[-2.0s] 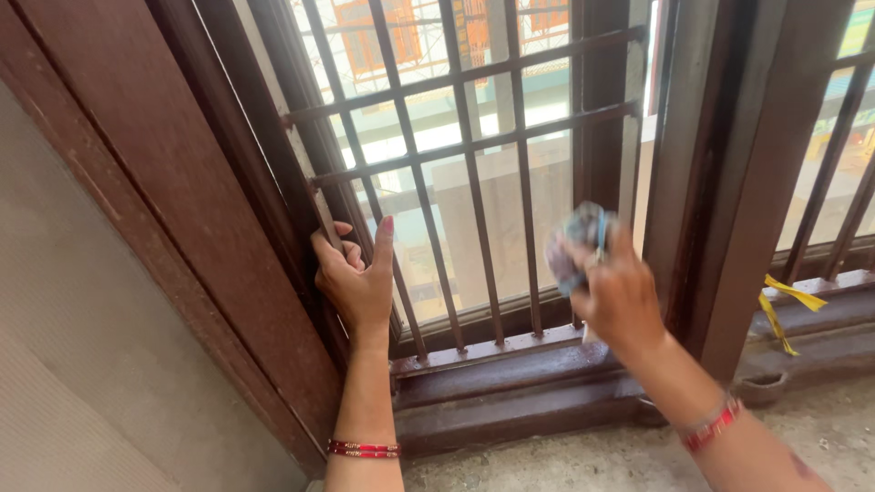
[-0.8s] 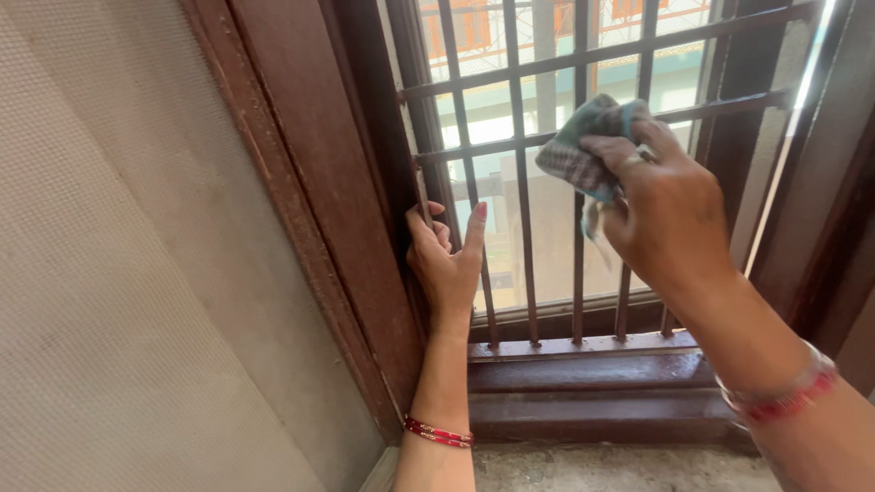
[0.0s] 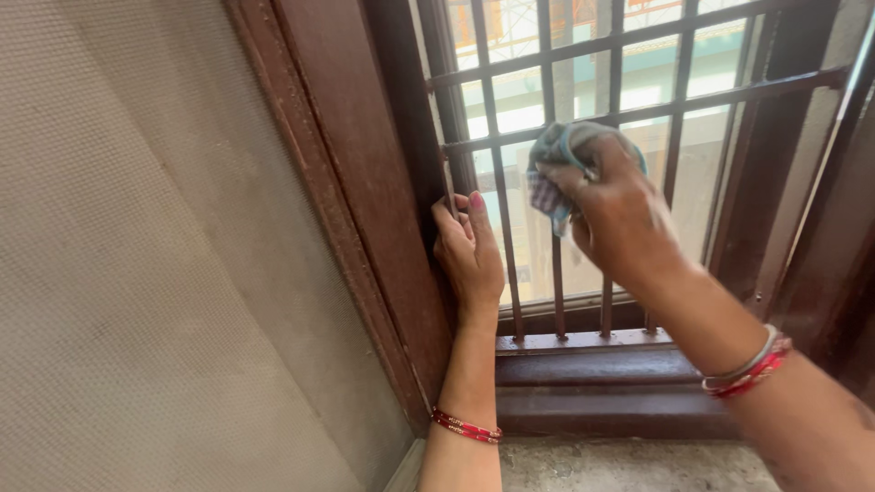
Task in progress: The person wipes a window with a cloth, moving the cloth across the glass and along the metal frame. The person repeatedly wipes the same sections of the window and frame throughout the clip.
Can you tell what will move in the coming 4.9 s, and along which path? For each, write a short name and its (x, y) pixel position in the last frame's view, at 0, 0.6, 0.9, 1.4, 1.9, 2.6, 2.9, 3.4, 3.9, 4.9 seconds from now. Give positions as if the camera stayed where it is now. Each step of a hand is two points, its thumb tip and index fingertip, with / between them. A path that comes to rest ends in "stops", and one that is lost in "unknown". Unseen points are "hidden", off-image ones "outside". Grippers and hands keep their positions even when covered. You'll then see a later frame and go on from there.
blue-grey checked cloth: (567, 167) (526, 196) (527, 249) (465, 199) (548, 313) (471, 148) (490, 262) (515, 163) (538, 306) (616, 236)
left hand: (475, 195)/(471, 204) (440, 204)/(467, 202) (439, 209)/(469, 206) (423, 229)/(435, 197) (537, 250)/(481, 212) (476, 160)/(439, 117) (487, 273)/(458, 244) (527, 178)/(494, 164) (541, 298)/(518, 284) (638, 238)/(593, 224)
right hand: (558, 194)/(542, 170) (541, 232)/(491, 214) (529, 276)/(498, 260) (494, 241)/(462, 208) (526, 360)/(512, 344) (782, 172)/(874, 124) (799, 139)/(799, 135) (789, 137)/(782, 181) (791, 144)/(789, 185) (787, 151)/(785, 182)

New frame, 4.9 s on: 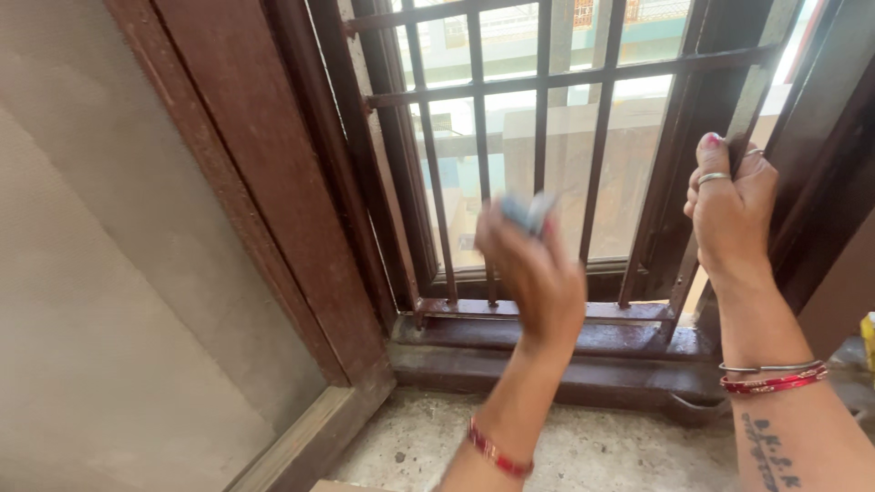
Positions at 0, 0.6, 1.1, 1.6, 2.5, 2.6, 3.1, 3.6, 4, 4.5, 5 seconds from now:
blue-grey checked cloth: (526, 213) (548, 278) (610, 158) (614, 245) (630, 261) (604, 199) (595, 248) (568, 157) (555, 310) (497, 189) (480, 285)
left hand: (547, 217)/(506, 200) (557, 269)/(539, 266) (621, 175)/(583, 139) (624, 252)/(591, 213) (640, 273)/(597, 229) (624, 211)/(575, 173) (593, 266)/(606, 240) (550, 159)/(545, 126) (538, 297)/(539, 280) (507, 184)/(497, 169) (474, 283)/(466, 261)

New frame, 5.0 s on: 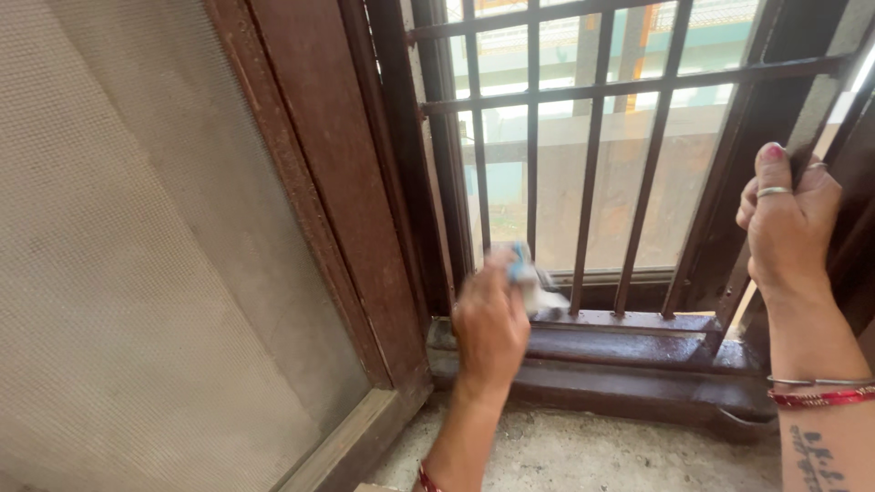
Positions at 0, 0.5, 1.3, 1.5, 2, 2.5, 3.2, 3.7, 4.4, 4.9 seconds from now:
blue-grey checked cloth: (529, 280) (499, 227) (469, 216) (478, 289) (501, 274) (485, 221) (513, 251) (591, 129) (641, 132) (617, 303)
left hand: (522, 278)/(516, 257) (493, 236)/(493, 209) (441, 209)/(442, 181) (452, 283)/(452, 254) (472, 282)/(490, 244) (430, 147)/(428, 147) (474, 148)/(432, 195) (474, 155)/(442, 186) (487, 159)/(439, 191) (485, 162)/(440, 187)
right hand: (771, 144)/(760, 176) (764, 142)/(756, 188) (760, 143)/(750, 174) (755, 151)/(757, 168) (505, 287)/(491, 252) (497, 252)/(473, 212) (517, 265)/(503, 243) (582, 170)/(574, 137) (645, 177)/(647, 136) (649, 322)/(628, 301)

